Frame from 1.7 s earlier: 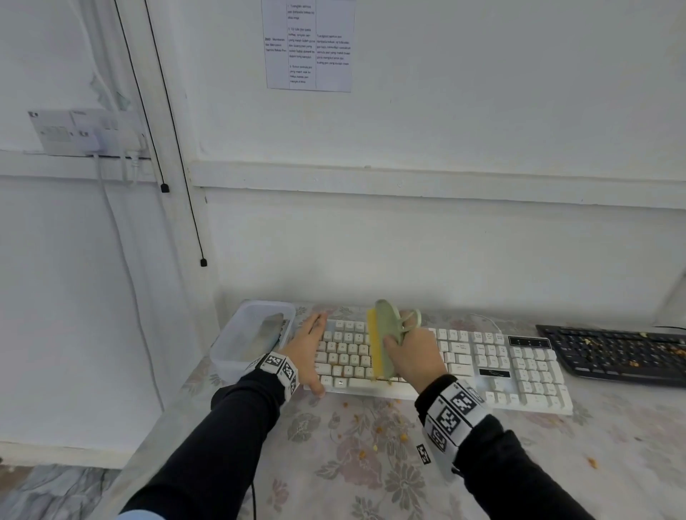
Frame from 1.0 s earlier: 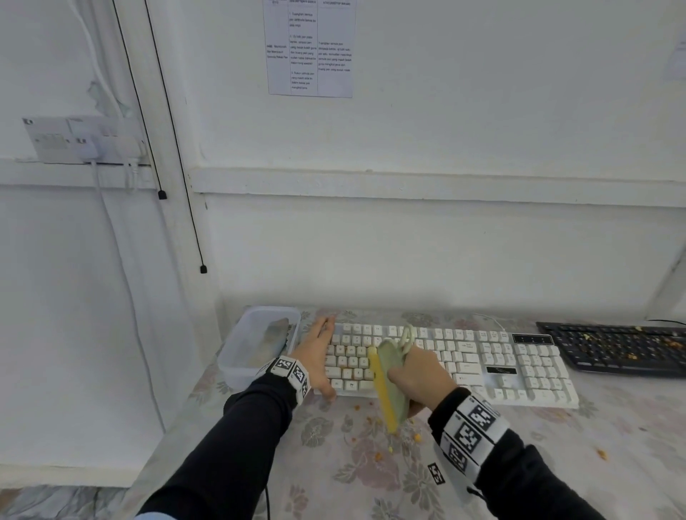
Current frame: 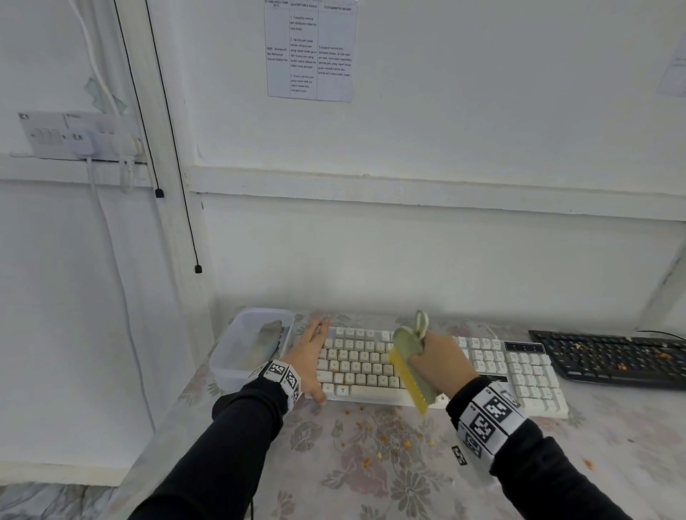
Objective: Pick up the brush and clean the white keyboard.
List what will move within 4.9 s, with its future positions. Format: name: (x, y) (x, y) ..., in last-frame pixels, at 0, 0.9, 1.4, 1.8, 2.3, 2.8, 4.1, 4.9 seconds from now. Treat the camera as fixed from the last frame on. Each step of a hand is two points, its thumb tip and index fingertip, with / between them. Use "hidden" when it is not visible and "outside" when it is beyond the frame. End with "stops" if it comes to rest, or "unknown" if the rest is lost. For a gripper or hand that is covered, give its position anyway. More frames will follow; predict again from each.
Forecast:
green brush with yellow bristles: (411, 365) (409, 340) (410, 344) (409, 361) (410, 378) (408, 389) (388, 378) (451, 368)
right hand: (410, 345)/(418, 358) (430, 330)/(424, 331) (427, 334)/(422, 339) (409, 338)/(416, 354) (419, 360)/(423, 367) (416, 370)/(422, 378) (403, 370)/(401, 372) (470, 359)/(463, 357)

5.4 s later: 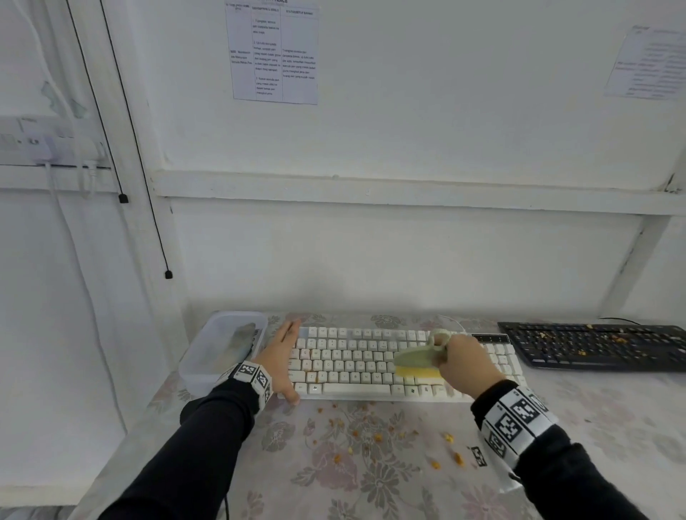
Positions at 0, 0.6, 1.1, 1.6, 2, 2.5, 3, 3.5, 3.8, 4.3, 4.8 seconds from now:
green brush with yellow bristles: (419, 361) (405, 372) (425, 353) (458, 344) (470, 366) (464, 387) (395, 388) (329, 387) (326, 343) (324, 348) (331, 339)
right hand: (443, 354)/(436, 361) (433, 361)/(416, 356) (434, 344)/(439, 357) (467, 338)/(472, 349) (478, 363)/(481, 366) (470, 378)/(475, 379) (403, 381)/(402, 381) (334, 368)/(341, 382) (335, 337)/(338, 347) (330, 339)/(335, 348) (339, 333)/(345, 341)

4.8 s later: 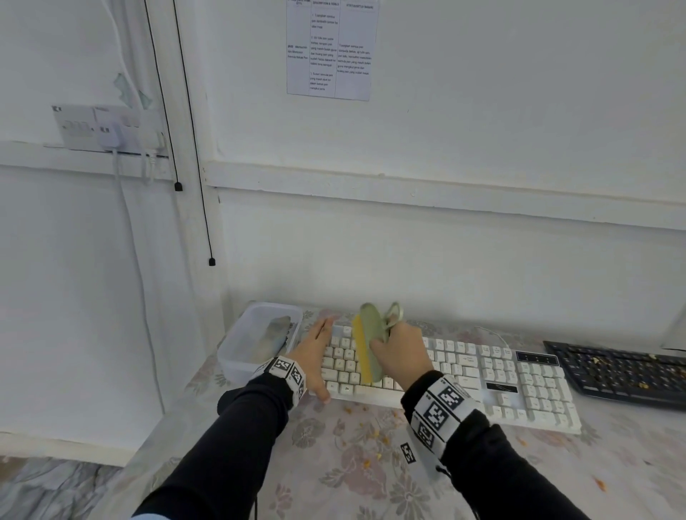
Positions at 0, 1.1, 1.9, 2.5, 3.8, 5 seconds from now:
green brush with yellow bristles: (369, 342) (374, 363) (367, 376) (351, 354) (347, 390) (340, 378)
left hand: (332, 399)/(328, 311) (331, 397)/(321, 326) (318, 352)/(315, 355) (314, 354)/(322, 359) (318, 338)/(331, 331) (318, 335)/(330, 327)
right hand: (377, 337)/(384, 346) (381, 360)/(388, 369) (373, 371)/(371, 371) (360, 352)/(366, 362) (366, 381)/(363, 388) (365, 377)/(365, 388)

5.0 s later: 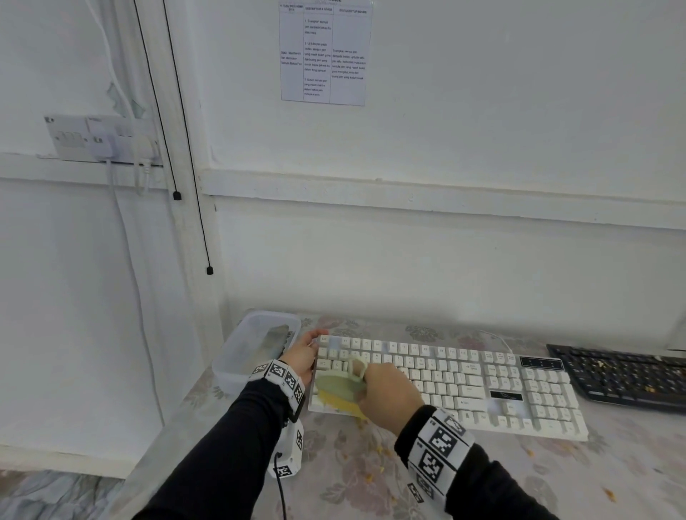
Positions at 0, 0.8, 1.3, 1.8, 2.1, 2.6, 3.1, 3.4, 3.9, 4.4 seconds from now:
green brush with yellow bristles: (340, 390) (330, 387) (338, 389) (351, 395) (338, 398) (343, 400) (346, 393) (343, 434) (348, 393) (355, 381)
right hand: (366, 388)/(366, 400) (351, 380)/(352, 390) (364, 381)/(364, 392) (375, 387)/(368, 394) (365, 389)/(368, 401) (362, 392)/(355, 402) (354, 385)/(361, 396) (347, 402)/(355, 423) (356, 381)/(365, 400) (362, 376)/(362, 386)

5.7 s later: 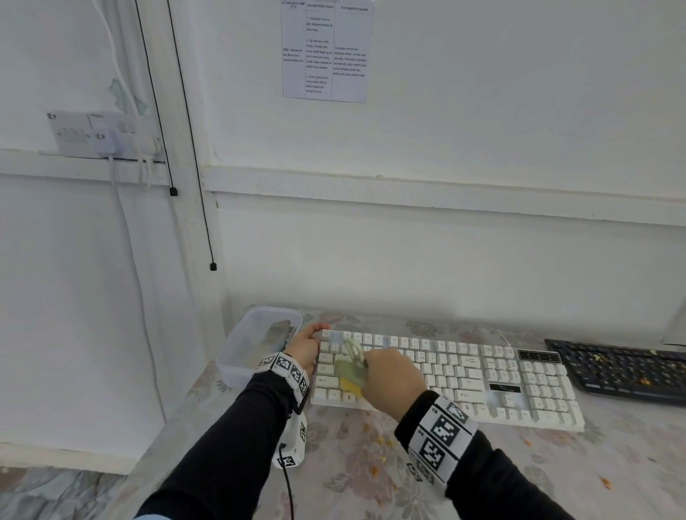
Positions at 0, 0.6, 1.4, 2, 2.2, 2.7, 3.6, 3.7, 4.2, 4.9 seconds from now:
green brush with yellow bristles: (350, 373) (333, 378) (339, 373) (341, 364) (325, 373) (325, 376) (341, 369) (332, 372) (331, 372) (328, 365)
right hand: (367, 369)/(371, 380) (353, 372)/(356, 377) (363, 365)/(362, 375) (362, 354)/(364, 362) (344, 365)/(348, 373) (345, 367)/(334, 376) (358, 359)/(357, 367) (350, 363)/(348, 374) (350, 361)/(343, 370) (343, 358)/(338, 358)

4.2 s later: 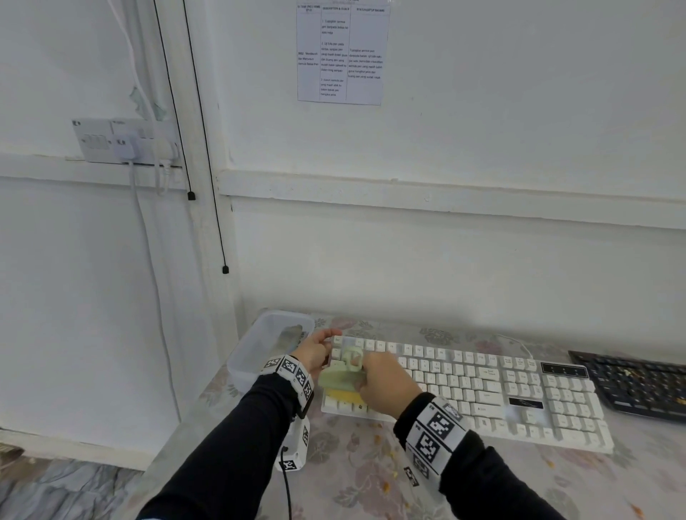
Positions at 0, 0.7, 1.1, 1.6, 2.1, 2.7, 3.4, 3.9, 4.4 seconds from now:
green brush with yellow bristles: (342, 382) (339, 375) (335, 383) (356, 369) (399, 359) (402, 362) (411, 398) (436, 389) (462, 374)
left hand: (324, 353)/(340, 341) (328, 352)/(340, 339) (327, 353)/(340, 340) (327, 351)/(340, 340) (331, 352)/(346, 337) (340, 334)/(350, 340) (343, 329)/(352, 334) (343, 331)/(352, 338) (342, 333)/(355, 339)
right hand: (361, 371)/(354, 380) (354, 368)/(349, 367) (350, 378)/(346, 379) (374, 365)/(379, 376) (410, 358)/(415, 371) (405, 359)/(411, 378) (417, 388)/(428, 408) (442, 382)/(451, 398) (468, 370)/(472, 386)

